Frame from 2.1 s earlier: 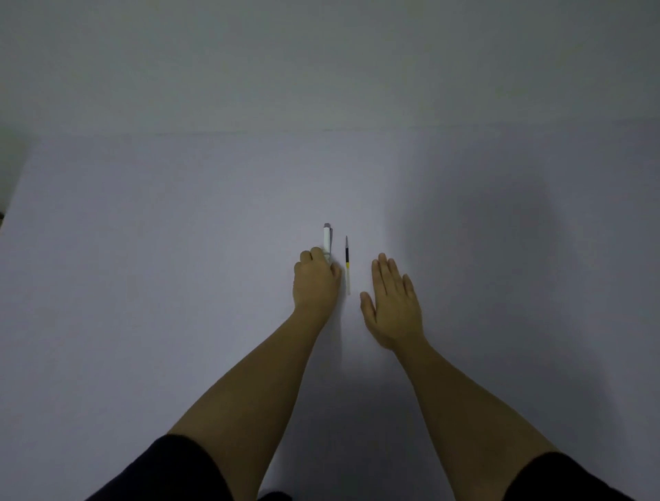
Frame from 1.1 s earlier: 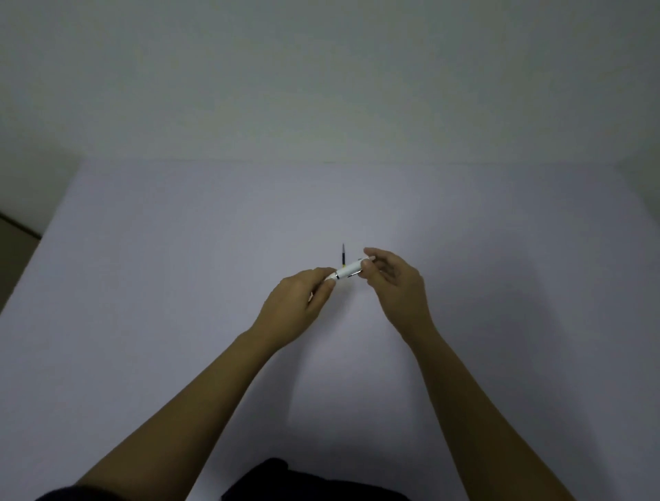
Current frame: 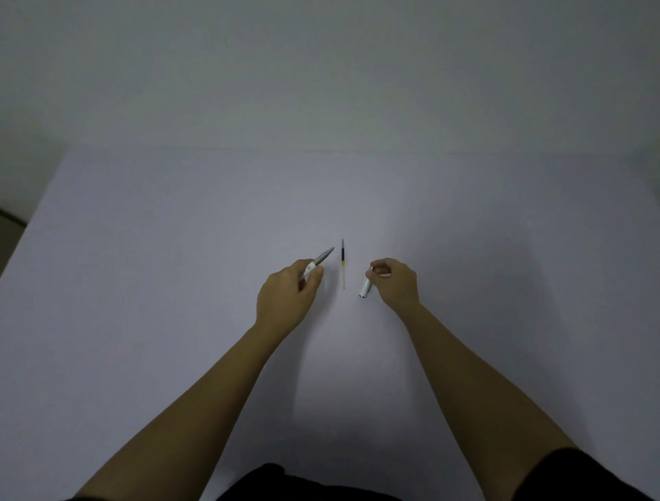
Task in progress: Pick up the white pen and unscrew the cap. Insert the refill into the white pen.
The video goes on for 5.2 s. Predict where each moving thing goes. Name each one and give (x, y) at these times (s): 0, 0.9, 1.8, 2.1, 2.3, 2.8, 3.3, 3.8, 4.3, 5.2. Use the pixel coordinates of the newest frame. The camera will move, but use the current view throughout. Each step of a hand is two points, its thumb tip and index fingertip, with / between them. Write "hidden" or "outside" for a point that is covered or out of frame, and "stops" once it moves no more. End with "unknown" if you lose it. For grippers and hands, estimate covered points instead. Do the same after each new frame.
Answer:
white pen barrel: (304, 277) (296, 272) (326, 297) (324, 297) (324, 302) (324, 299) (323, 301) (325, 304) (321, 299) (322, 295)
silver pen tip section: (324, 255) (321, 249) (357, 296) (357, 298) (358, 302) (364, 298) (358, 298) (361, 301) (363, 294) (365, 289)
left hand: (316, 265)/(315, 264) (305, 266)/(300, 282) (329, 299)/(318, 300) (325, 303)/(315, 298) (323, 307)/(312, 301) (328, 307)/(316, 299) (327, 307)/(317, 301) (324, 305)/(322, 306) (320, 304)/(318, 300) (320, 299)/(320, 295)
right hand: (369, 274)/(372, 268) (378, 238)/(373, 242) (350, 294)/(346, 285) (352, 289)/(348, 281) (359, 291)/(354, 292) (356, 296)/(349, 281) (360, 287)/(358, 286) (356, 295)/(350, 282) (351, 297)/(350, 282) (357, 284)/(357, 281)

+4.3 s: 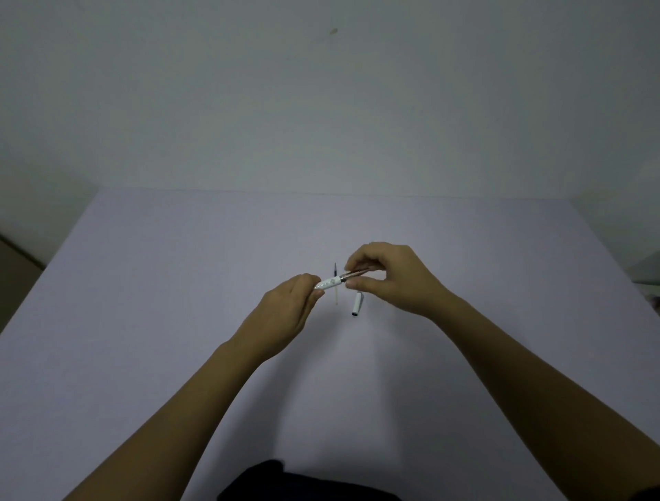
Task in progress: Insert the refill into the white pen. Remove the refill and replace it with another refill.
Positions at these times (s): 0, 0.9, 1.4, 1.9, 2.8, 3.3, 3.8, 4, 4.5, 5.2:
white pen barrel: (321, 286) (321, 283) (316, 280) (308, 291) (318, 272) (324, 273) (305, 277) (303, 265) (304, 259) (296, 262)
silver pen tip section: (353, 275) (354, 271) (361, 257) (363, 249) (363, 306) stops
white refill with black tip: hidden hidden (338, 268) (319, 275) (328, 256) (334, 259) (345, 260) (344, 275) (343, 284) (343, 284)
left hand: (320, 289)/(318, 290) (320, 286)/(319, 287) (317, 284)/(316, 288) (309, 291)/(310, 302) (316, 275)/(318, 285) (324, 276)/(323, 287) (307, 278)/(306, 290) (304, 267)/(302, 278) (304, 260)/(301, 273) (296, 264)/(294, 276)
right hand: (344, 281)/(343, 271) (348, 272)/(348, 268) (355, 261)/(358, 247) (363, 250)/(362, 244) (362, 299)/(369, 301) (342, 256)/(336, 253) (351, 243)/(353, 247) (341, 258)/(348, 261) (339, 270)/(346, 272) (330, 269)/(334, 270)

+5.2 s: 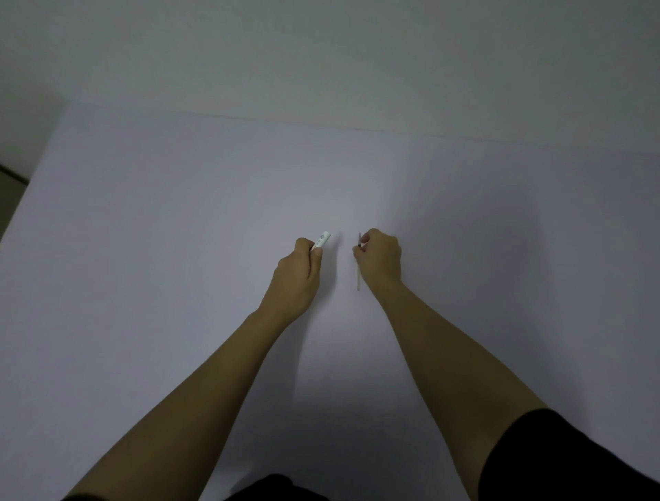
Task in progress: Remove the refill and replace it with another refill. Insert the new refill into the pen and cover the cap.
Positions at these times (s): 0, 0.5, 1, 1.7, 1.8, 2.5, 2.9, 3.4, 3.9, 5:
white pen barrel: (319, 244) (318, 259) (343, 276) (350, 275) (350, 276) (357, 271) (350, 256) (345, 251) (346, 271) (361, 303)
silver pen tip section: (401, 300) (401, 300) (401, 300) (401, 300) (401, 300) (401, 300) (401, 300) (403, 299) (435, 249) (417, 316)
clear refill with black and yellow bands: (359, 261) (364, 232) (413, 251) (431, 256) (432, 255) (387, 276) (380, 251) (369, 242) (375, 267) hidden
left hand: (318, 247)/(315, 262) (317, 262)/(315, 273) (341, 278)/(339, 289) (346, 279)/(345, 289) (347, 280)/(345, 290) (354, 274)/(352, 281) (348, 257)/(350, 270) (342, 252)/(345, 266) (346, 273)/(346, 282) (354, 310)/(361, 297)
right hand: (362, 245)/(366, 244) (376, 215)/(375, 215) (423, 225)/(428, 224) (440, 225)/(447, 224) (440, 225)/(447, 224) (413, 237)/(397, 245) (429, 276)/(426, 278) (403, 296)/(411, 289) (435, 240)/(439, 235) (412, 286)/(407, 300)

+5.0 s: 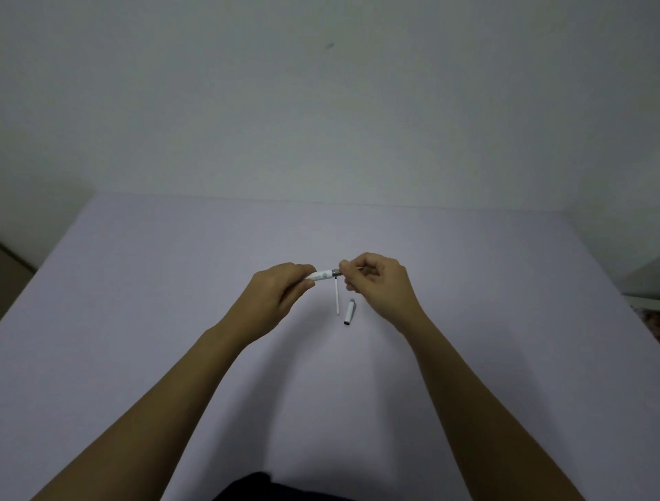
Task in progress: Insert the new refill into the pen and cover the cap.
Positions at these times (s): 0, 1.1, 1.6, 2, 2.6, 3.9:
white pen barrel: (313, 277) (309, 285) (308, 284) (307, 284) (305, 287) (300, 287)
silver pen tip section: (343, 271) (339, 279) (340, 276) (338, 276) (337, 280) (330, 278)
left hand: (309, 280)/(314, 275) (304, 289)/(312, 282) (304, 288)/(311, 282) (300, 287)/(309, 284) (301, 289)/(308, 289) (296, 288)/(301, 289)
right hand: (342, 262)/(343, 275) (344, 272)/(340, 281) (337, 278)/(334, 272) (339, 277)/(336, 265) (336, 279)/(336, 280) (365, 268)/(358, 272)

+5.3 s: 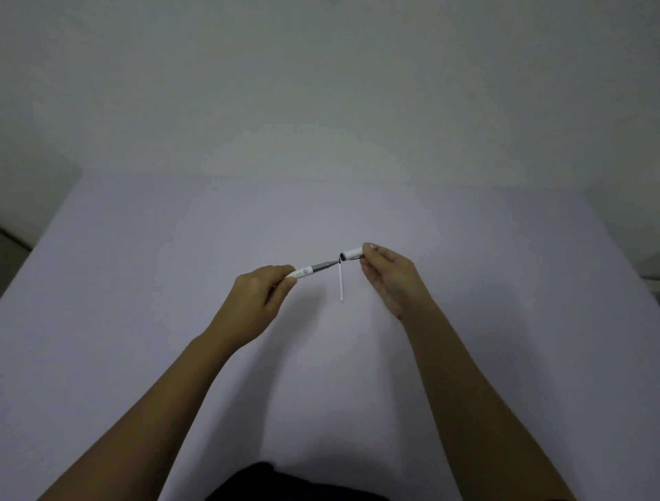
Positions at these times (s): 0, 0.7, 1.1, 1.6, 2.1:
white pen barrel: (294, 275) (303, 280) (309, 278) (317, 280) (318, 279)
white pen cap: (358, 252) (336, 269) (323, 251) stops
left hand: (291, 276)/(296, 279) (298, 281)/(295, 291) (309, 280)/(296, 301) (316, 279)/(311, 293) (321, 281)/(314, 289)
right hand: (366, 248)/(363, 248) (339, 257)/(336, 261) (349, 247)/(340, 251) (353, 292)/(359, 274) (353, 295)/(359, 275)

